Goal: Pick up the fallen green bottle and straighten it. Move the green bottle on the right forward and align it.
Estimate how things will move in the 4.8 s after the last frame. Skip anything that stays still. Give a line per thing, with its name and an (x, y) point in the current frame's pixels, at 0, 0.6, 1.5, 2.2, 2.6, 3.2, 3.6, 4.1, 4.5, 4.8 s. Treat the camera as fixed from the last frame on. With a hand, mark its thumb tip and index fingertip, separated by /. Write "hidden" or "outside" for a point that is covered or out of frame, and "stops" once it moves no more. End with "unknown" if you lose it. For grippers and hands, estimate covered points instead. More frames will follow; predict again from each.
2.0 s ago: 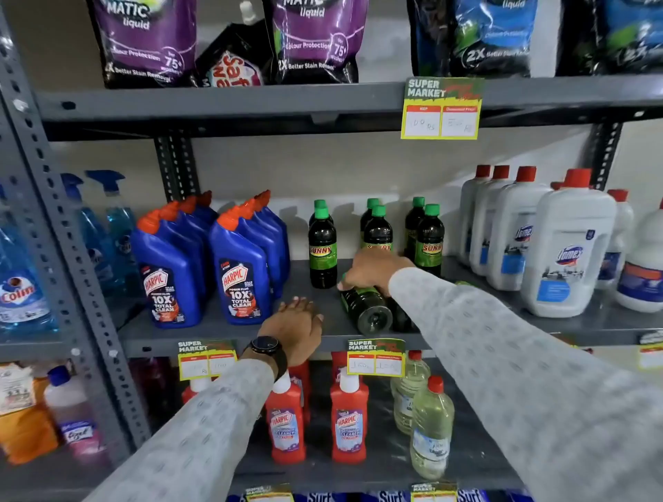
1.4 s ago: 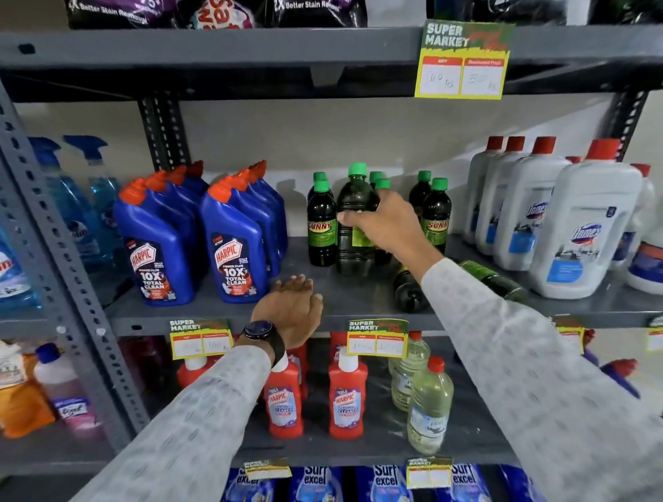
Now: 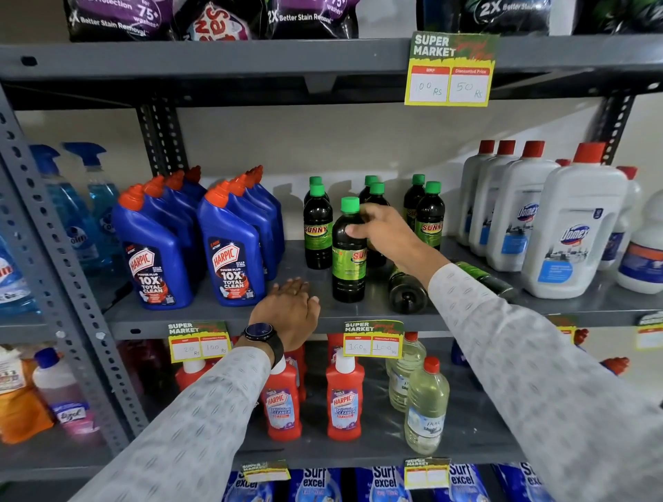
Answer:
dark green Sunny bottle: (406, 290) (406, 290) (411, 260) (415, 255) (414, 254) (413, 254) (409, 255) stops
right hand: (346, 229)/(346, 217) (325, 238)/(359, 219) (395, 248)/(415, 243) (399, 265)/(430, 239) (420, 227)/(413, 207) (416, 231)/(409, 215) (405, 220)/(411, 213) (394, 234)/(418, 217) (440, 229)/(457, 242) (445, 283)/(473, 266)

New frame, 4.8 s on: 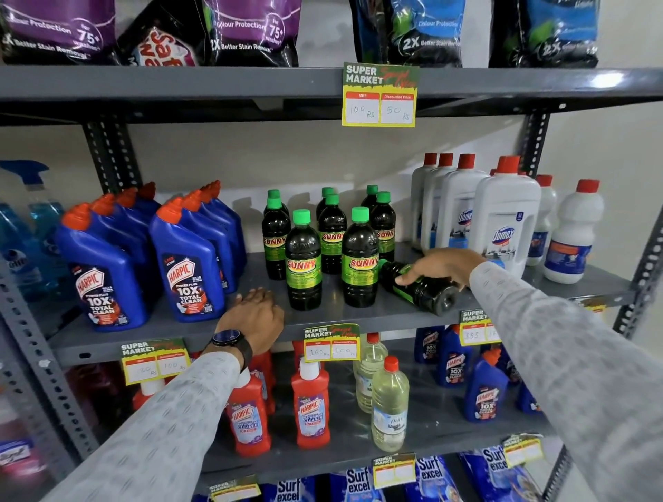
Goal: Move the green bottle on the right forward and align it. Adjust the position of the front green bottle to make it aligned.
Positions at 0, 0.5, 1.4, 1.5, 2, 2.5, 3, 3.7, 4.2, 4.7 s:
dark green Sunny bottle: (304, 263) (304, 263) (304, 263) (304, 263) (304, 263) (304, 263) (304, 264) (278, 266) stops
dark green Sunny bottle: (359, 261) (359, 261) (359, 261) (359, 261) (359, 261) (359, 261) (360, 261) (345, 262) stops
dark green Sunny bottle: (417, 286) (421, 230) (415, 258) stops
left hand: (274, 305)/(268, 291) (272, 309)/(267, 292) (274, 307)/(267, 292) (274, 306)/(267, 291) (272, 308)/(266, 292) (272, 306)/(266, 291) (314, 298)/(287, 266) (288, 303)/(273, 273) (285, 302)/(269, 273) (274, 316)/(254, 309)
right hand: (396, 286)/(422, 269) (400, 231)/(420, 227) (413, 233)/(409, 217) (405, 233)/(413, 220) (410, 235)/(412, 225) (402, 232)/(422, 223) (360, 293)/(383, 270) (342, 295)/(354, 275) (343, 297)/(355, 271) (404, 279)/(437, 253)

